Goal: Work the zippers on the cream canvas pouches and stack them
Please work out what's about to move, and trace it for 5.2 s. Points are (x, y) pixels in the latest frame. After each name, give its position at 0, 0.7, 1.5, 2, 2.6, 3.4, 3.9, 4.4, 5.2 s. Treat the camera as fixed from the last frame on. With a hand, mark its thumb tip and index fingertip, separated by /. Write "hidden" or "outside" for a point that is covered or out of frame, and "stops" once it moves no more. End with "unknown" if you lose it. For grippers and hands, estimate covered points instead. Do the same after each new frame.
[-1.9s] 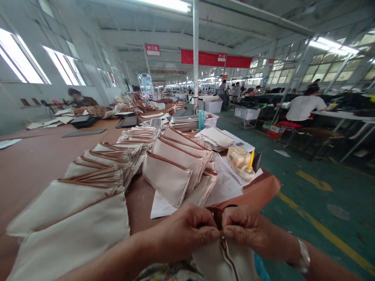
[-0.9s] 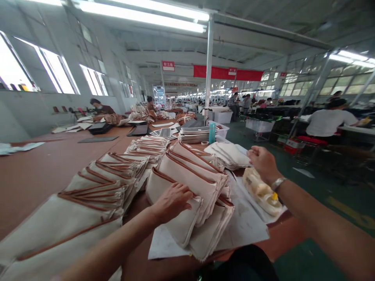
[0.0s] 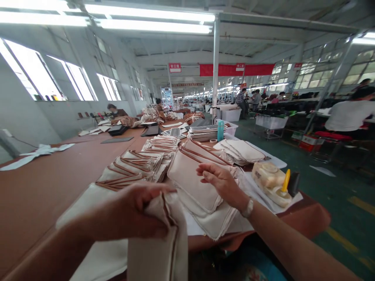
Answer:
cream canvas pouch with brown trim: (159, 246) outside outside outside outside outside outside outside outside
left hand: (173, 226)/(181, 209) outside/(233, 263) (240, 276)/(231, 273) (229, 264)/(233, 264) (258, 275)/(222, 269) outside (248, 275)/(220, 258) outside/(233, 274) outside/(233, 265)
right hand: (202, 175)/(197, 169) (230, 279)/(239, 263) (240, 255)/(248, 274) (240, 263)/(245, 266) (262, 279)/outside (267, 278)/outside outside unknown

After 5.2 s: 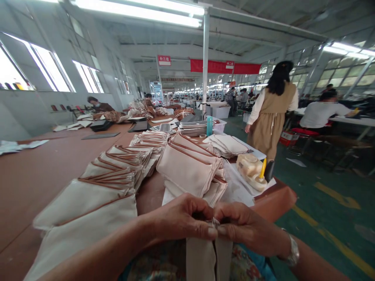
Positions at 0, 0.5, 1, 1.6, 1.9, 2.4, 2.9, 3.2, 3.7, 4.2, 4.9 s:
cream canvas pouch with brown trim: (209, 256) (219, 259) (220, 260) (222, 259) (222, 262) (217, 263) (217, 277) (226, 272) (226, 269) (221, 269) (227, 268)
left hand: (217, 241)/(210, 234) (222, 237)/(215, 238) (209, 229)/(213, 230) (221, 229)/(214, 229) (213, 233)/(212, 240) (216, 227)/(217, 243) (228, 251)/(206, 254) (227, 248)/(207, 252) (219, 267)/(214, 254) (212, 243)/(211, 252) (206, 253)/(213, 243)
right hand: (218, 231)/(221, 234) (217, 230)/(222, 231) (218, 229)/(219, 235) (220, 231)/(222, 236) (220, 231)/(223, 237) (229, 241)/(225, 245) (234, 256)/(235, 256) (233, 231)/(234, 251) (230, 240)/(236, 254) (227, 243)/(237, 258) (231, 239)/(232, 253)

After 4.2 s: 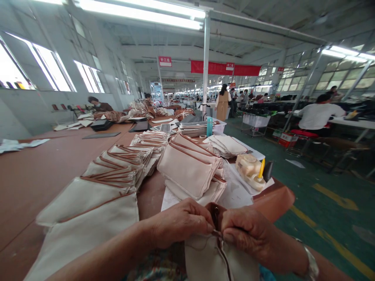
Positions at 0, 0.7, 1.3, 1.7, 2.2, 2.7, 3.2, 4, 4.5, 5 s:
cream canvas pouch with brown trim: (220, 258) (225, 256) (230, 263) (230, 261) (232, 265) (217, 260) (212, 262) (221, 260) (203, 180) hidden
left hand: (212, 234)/(211, 243) (207, 243)/(213, 235) (211, 237)/(209, 247) (210, 232)/(209, 241) (208, 238)/(210, 244) (207, 229)/(213, 234) (215, 244)/(209, 255) (215, 245)/(212, 250) (177, 181)/(179, 163) (203, 166)/(203, 160)
right hand: (225, 234)/(235, 248) (229, 230)/(230, 243) (224, 239)/(220, 251) (226, 242)/(218, 246) (215, 245)/(218, 248) (231, 248)/(222, 254) (224, 262)/(220, 255) (223, 233)/(219, 230) (216, 154)/(211, 157) unknown

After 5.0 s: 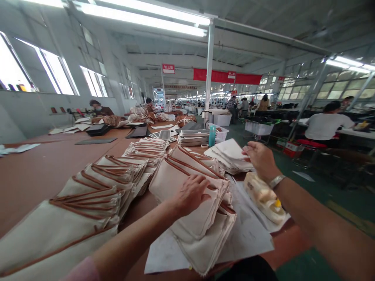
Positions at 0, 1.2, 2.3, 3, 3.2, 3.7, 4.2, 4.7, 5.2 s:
cream canvas pouch with brown trim: (182, 195) hidden outside outside outside outside outside outside outside
left hand: (208, 197)/(209, 188) (79, 256)/(100, 241) outside outside outside outside outside outside unknown

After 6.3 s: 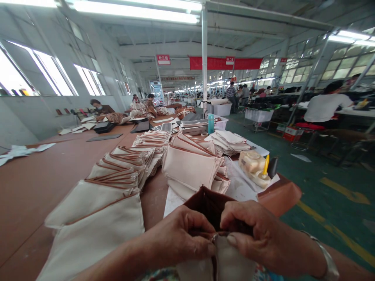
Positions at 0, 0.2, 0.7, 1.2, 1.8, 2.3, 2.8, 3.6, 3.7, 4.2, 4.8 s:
cream canvas pouch with brown trim: (214, 256) (213, 259) (214, 260) (214, 261) (215, 261) (220, 265) (223, 270) (222, 269) (222, 274) (214, 279) (207, 251)
left hand: (213, 258)/(218, 254) (216, 252)/(221, 251) (219, 248)/(217, 253) (211, 249)/(209, 253) (205, 248)/(204, 253) (201, 257)/(206, 258) (214, 262)/(208, 260) (218, 255)/(215, 263) (218, 252)/(212, 259) (222, 265)/(198, 254) (192, 260)/(195, 232)
right hand: (233, 240)/(230, 238) (233, 235)/(228, 243) (226, 239)/(217, 249) (226, 241)/(222, 231) (226, 240)/(224, 252) (219, 222)/(223, 245) (220, 252)/(225, 260) (230, 232)/(229, 259) (228, 256)/(237, 269) (231, 240)/(219, 223) (232, 224)/(232, 225)

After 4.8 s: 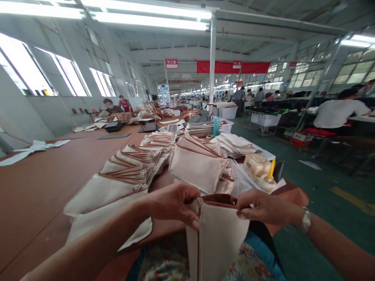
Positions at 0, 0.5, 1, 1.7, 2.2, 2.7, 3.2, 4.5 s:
cream canvas pouch with brown trim: (214, 238) (223, 244) (228, 242) (225, 244) (226, 247) (231, 251) (230, 247) (236, 255)
left hand: (203, 239)/(203, 221) (230, 237)/(222, 233) (218, 226)/(220, 230) (220, 226)/(223, 233) (209, 217)/(213, 222) (219, 224)/(219, 229) (224, 219)/(223, 223) (236, 239)/(232, 252)
right hand: (237, 217)/(237, 220) (230, 224)/(235, 232) (227, 225)/(232, 226) (229, 223)/(229, 227) (233, 225)/(234, 230) (232, 224)/(232, 227) (231, 226)/(232, 228) (240, 227)/(245, 249)

